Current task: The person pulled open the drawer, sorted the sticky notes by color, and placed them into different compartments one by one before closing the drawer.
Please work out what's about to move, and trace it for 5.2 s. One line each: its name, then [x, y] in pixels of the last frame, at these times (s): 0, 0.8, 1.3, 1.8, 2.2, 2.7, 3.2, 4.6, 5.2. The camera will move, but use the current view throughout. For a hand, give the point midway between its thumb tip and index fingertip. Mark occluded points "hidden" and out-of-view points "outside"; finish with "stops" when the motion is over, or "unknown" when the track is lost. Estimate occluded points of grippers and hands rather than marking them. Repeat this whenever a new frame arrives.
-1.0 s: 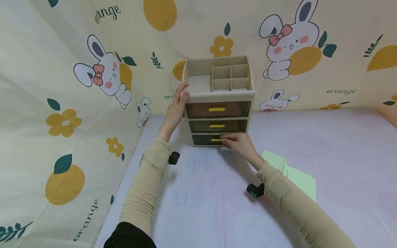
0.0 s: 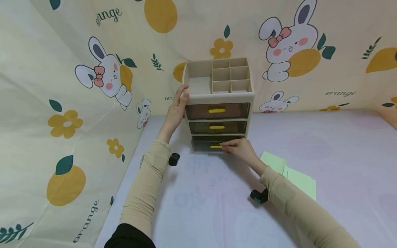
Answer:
translucent gray drawer with yellow handle: [217, 145] [218, 154] stops
light green sticky note: [274, 162] [274, 162] [274, 162] [274, 162] [274, 162] [274, 162] [271, 164] [270, 148] [248, 141]
right hand: [225, 147] [227, 161] [226, 165] [233, 160] [256, 151] [277, 153] [280, 161] [283, 141] [263, 133]

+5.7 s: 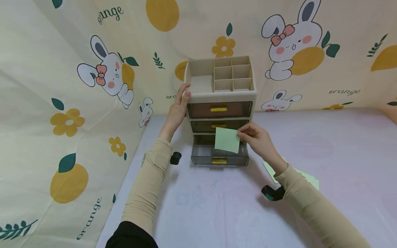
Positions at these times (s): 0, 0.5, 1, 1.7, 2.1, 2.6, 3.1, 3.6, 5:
light green sticky note: [227, 140] [214, 145] [208, 150] stops
light green sticky note: [310, 181] [310, 181] [310, 181] [310, 181] [310, 181] [310, 181] [310, 181] [310, 181] [302, 187]
right hand: [241, 132] [227, 137] [220, 143] [218, 144] [218, 142] [240, 142] [278, 146] [302, 165] [315, 179]

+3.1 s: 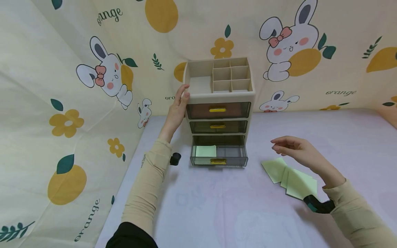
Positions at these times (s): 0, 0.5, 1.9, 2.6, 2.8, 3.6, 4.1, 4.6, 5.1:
light green sticky note: [301, 185] [301, 185] [301, 186] [296, 169] [293, 162] [258, 142] [238, 137] [230, 147] [226, 151]
right hand: [276, 146] [300, 165] [312, 178] [312, 162] [310, 156] [277, 134] [254, 130] [241, 137] [237, 142]

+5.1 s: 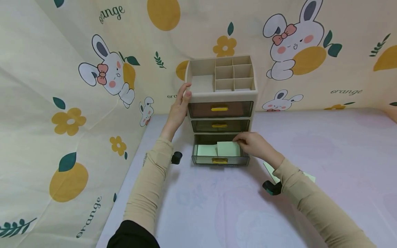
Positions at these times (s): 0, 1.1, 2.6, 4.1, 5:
light green sticky note: [309, 178] [309, 178] [309, 178] [306, 183] [274, 147]
right hand: [239, 141] [240, 141] [297, 167] [307, 166] [287, 138]

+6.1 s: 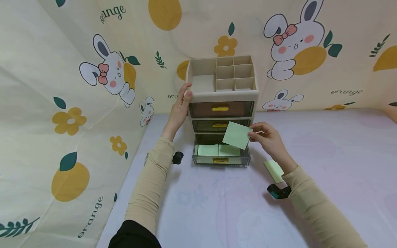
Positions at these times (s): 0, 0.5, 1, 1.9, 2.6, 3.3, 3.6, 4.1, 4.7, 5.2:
light green sticky note: [237, 136] [233, 147] [231, 150] stops
light green sticky note: [274, 171] [274, 171] [274, 171] [274, 171] [274, 171] [280, 169] [280, 169] [281, 168] [282, 169] [281, 164]
right hand: [253, 131] [245, 140] [242, 143] [241, 140] [266, 145] [284, 162] [286, 163] [289, 161] [288, 159] [287, 153]

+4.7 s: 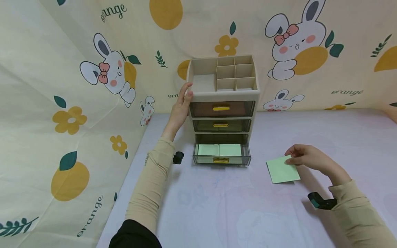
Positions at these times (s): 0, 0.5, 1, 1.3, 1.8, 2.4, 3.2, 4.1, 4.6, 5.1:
light green sticky note: [283, 169] [282, 165] [268, 146] [253, 138] [224, 139] [210, 148] stops
right hand: [289, 159] [288, 153] [278, 136] [266, 129] [238, 132] [221, 141] [219, 143] [228, 147] [228, 162] [229, 161]

